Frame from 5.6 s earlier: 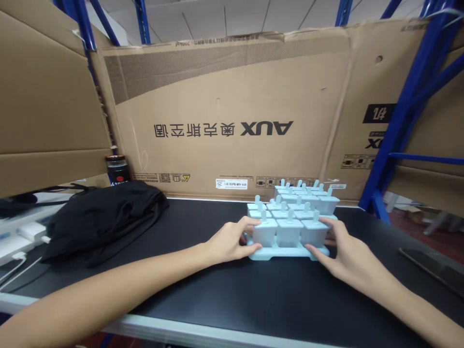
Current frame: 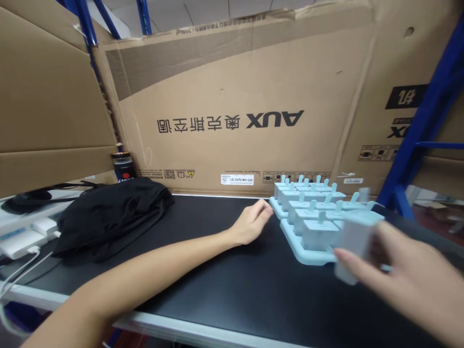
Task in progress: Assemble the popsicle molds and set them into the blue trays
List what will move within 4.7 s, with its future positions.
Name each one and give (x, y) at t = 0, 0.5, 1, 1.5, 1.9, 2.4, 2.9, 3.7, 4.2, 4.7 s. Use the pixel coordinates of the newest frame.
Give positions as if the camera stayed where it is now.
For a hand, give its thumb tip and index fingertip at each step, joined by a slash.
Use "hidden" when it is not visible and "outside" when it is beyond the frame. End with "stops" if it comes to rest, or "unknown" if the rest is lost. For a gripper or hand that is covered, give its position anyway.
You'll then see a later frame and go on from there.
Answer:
translucent mold cup: hidden (241, 224) (241, 224) (239, 220) (233, 220) (215, 226) (197, 200) (203, 198) (186, 195) (186, 195)
translucent mold cup: hidden (353, 239) (353, 239) (353, 239) (353, 239) (353, 239) (353, 239) (337, 230) (330, 194) (238, 192)
blue mold lid: hidden (238, 213) (235, 214) (227, 199) (212, 201) stops
blue popsicle stick: hidden (355, 216) (355, 216) (355, 216) (355, 216) (355, 216) (355, 216) (338, 207) (322, 160) (226, 197)
blue mold lid: hidden (354, 226) (354, 226) (354, 226) (354, 226) (354, 226) (354, 226) (337, 217) (323, 174) (230, 192)
left hand: (273, 209)/(271, 217) (230, 186)/(223, 196) (227, 195)/(224, 199) (228, 187)/(227, 205) (216, 199)/(211, 198) (205, 224)/(220, 217) (196, 202)/(203, 198) (210, 200)/(211, 198) (220, 208)/(221, 206) (220, 208)/(221, 206)

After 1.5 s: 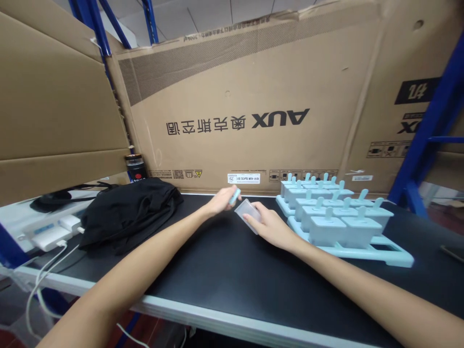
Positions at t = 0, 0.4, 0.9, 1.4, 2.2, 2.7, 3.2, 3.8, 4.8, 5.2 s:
translucent mold cup: (249, 215) (243, 216) (225, 221) (206, 198) (213, 197) (197, 193) (197, 193) (197, 193) (203, 195) (201, 196)
translucent mold cup: (360, 235) (360, 235) (360, 235) (360, 235) (344, 226) (336, 190) (245, 190) (244, 189) (221, 206) (198, 212)
blue mold lid: (235, 197) (219, 199) stops
blue popsicle stick: (362, 212) (362, 212) (362, 212) (362, 212) (345, 204) (328, 158) (234, 196) (245, 203) hidden hidden
blue mold lid: (361, 222) (361, 222) (361, 222) (361, 222) (344, 213) (329, 171) (238, 191) (236, 198) hidden hidden
left hand: (235, 185)/(235, 203) (224, 198)/(218, 197) (215, 221)/(228, 214) (204, 201)/(211, 197) (218, 199)/(219, 196) (228, 206)/(229, 204) (227, 206)/(228, 204) (226, 201)/(222, 193) (202, 190)/(206, 189) (205, 202)/(205, 195)
right hand: (247, 215)/(247, 212) (253, 214)/(254, 201) (280, 220)/(268, 206) (364, 230)/(383, 228) (329, 228)/(356, 243) (318, 201)/(333, 201) (245, 200)/(244, 186) (242, 198)/(246, 188) (210, 204)/(214, 202) (205, 202)/(208, 208)

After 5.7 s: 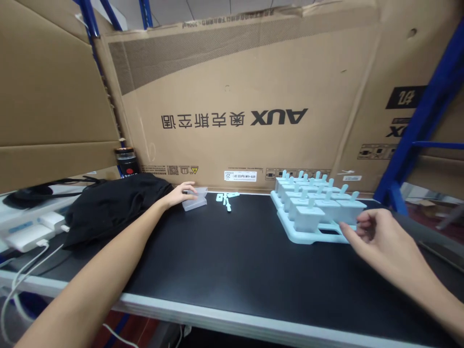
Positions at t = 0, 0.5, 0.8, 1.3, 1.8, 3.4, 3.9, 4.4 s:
translucent mold cup: (307, 220) (310, 221) (307, 220) (270, 214) (236, 190) (232, 183) (212, 204) (203, 200)
blue popsicle stick: (310, 203) (312, 202) (308, 201) (269, 185) (226, 196) hidden hidden hidden
blue mold lid: (310, 211) (311, 211) (308, 210) (269, 198) (232, 189) hidden hidden hidden
left hand: (199, 195)/(197, 193) (201, 195)/(200, 193) (200, 197)/(201, 193) (200, 196)/(203, 192) (197, 196)/(204, 192) (202, 188)/(208, 185) (199, 192)/(201, 190) (200, 192)/(201, 190)
right hand: (342, 225)/(362, 222) (297, 224)/(320, 225) (294, 221)/(316, 229) (263, 219)/(273, 218) (230, 195)/(237, 190) (224, 189)/(234, 183) (210, 196)/(212, 201) (213, 197)/(215, 200)

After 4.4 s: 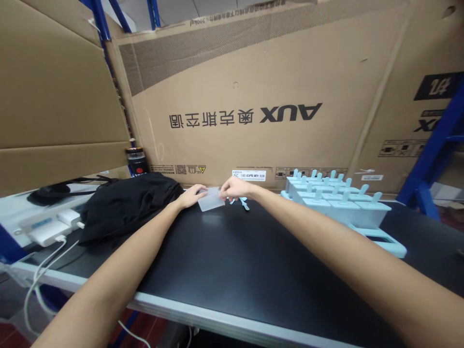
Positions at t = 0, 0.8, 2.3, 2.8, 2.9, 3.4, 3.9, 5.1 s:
translucent mold cup: (372, 216) (372, 216) (367, 217) (370, 214) (374, 213) (287, 162) (247, 185) (203, 194)
blue popsicle stick: hidden (376, 197) (373, 197) (375, 195) (382, 194) (277, 151) (237, 194) hidden
blue mold lid: hidden (373, 206) (370, 206) (372, 204) (378, 203) (284, 157) (244, 186) hidden
left hand: (207, 193)/(207, 191) (205, 191)/(207, 187) (219, 191)/(211, 185) (218, 192)/(210, 183) (218, 192)/(210, 183) (218, 190)/(212, 185) (212, 191)/(210, 185) (202, 183)/(203, 184)
right hand: (221, 198)/(222, 201) (216, 197)/(219, 192) (348, 218)/(364, 225) (350, 215)/(370, 209) (356, 211)/(384, 204) (283, 172)/(291, 159) (246, 194)/(251, 186) (204, 191)/(207, 193)

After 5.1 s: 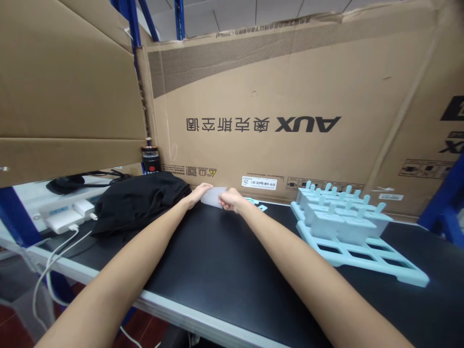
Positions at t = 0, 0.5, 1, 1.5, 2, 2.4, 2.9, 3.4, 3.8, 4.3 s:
translucent mold cup: (355, 231) (355, 232) (355, 232) (366, 229) (289, 183) (266, 196) (259, 192) (246, 206) (249, 208) (230, 177)
blue popsicle stick: (360, 213) (360, 213) (360, 214) (377, 209) (280, 167) hidden hidden hidden hidden hidden
blue mold lid: (358, 221) (358, 222) (358, 222) (372, 217) (285, 175) (260, 196) (254, 194) hidden hidden hidden
left hand: (212, 186)/(212, 187) (215, 191)/(215, 190) (216, 191)/(218, 190) (215, 188)/(218, 191) (214, 190)/(215, 191) (223, 189)/(220, 187) (229, 194)/(218, 184) (233, 195)/(219, 184) (230, 188)/(217, 183) (209, 189)/(205, 189)
right hand: (214, 195)/(217, 197) (256, 180)/(259, 171) (343, 236)/(356, 230) (347, 225)/(366, 243) (282, 190)/(289, 184) (261, 203)/(268, 196) (249, 199)/(258, 188) (241, 216)/(241, 205) (240, 198)/(243, 201) (234, 172)/(237, 177)

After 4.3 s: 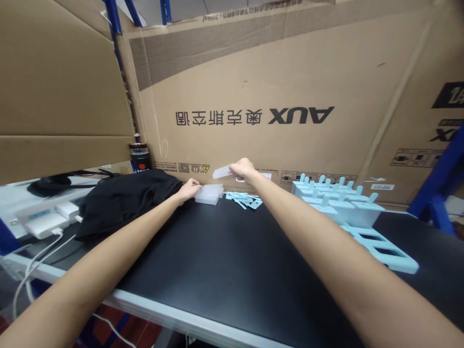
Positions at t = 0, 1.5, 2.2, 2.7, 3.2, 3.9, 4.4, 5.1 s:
translucent mold cup: (223, 172) (212, 186) (212, 185) hidden hidden hidden hidden hidden
translucent mold cup: (319, 220) (319, 220) (319, 217) (316, 201) (257, 182) (242, 181) (211, 181) (211, 186)
blue popsicle stick: hidden hidden (326, 200) (325, 181) (243, 197) hidden hidden hidden
blue mold lid: hidden hidden (321, 208) (320, 191) (253, 181) (268, 208) stops
left hand: (202, 186)/(199, 185) (205, 183)/(207, 182) (213, 184)/(208, 179) (212, 186)/(209, 181) (210, 185)/(207, 178) (206, 184)/(207, 180) (198, 175)/(205, 176) (204, 187)/(206, 177)
right hand: (227, 167)/(231, 172) (313, 213)/(333, 212) (303, 219)/(329, 235) (298, 207)/(322, 219) (250, 189)/(257, 177) (240, 191)/(241, 180) (219, 172)/(219, 178) (214, 196)/(210, 197)

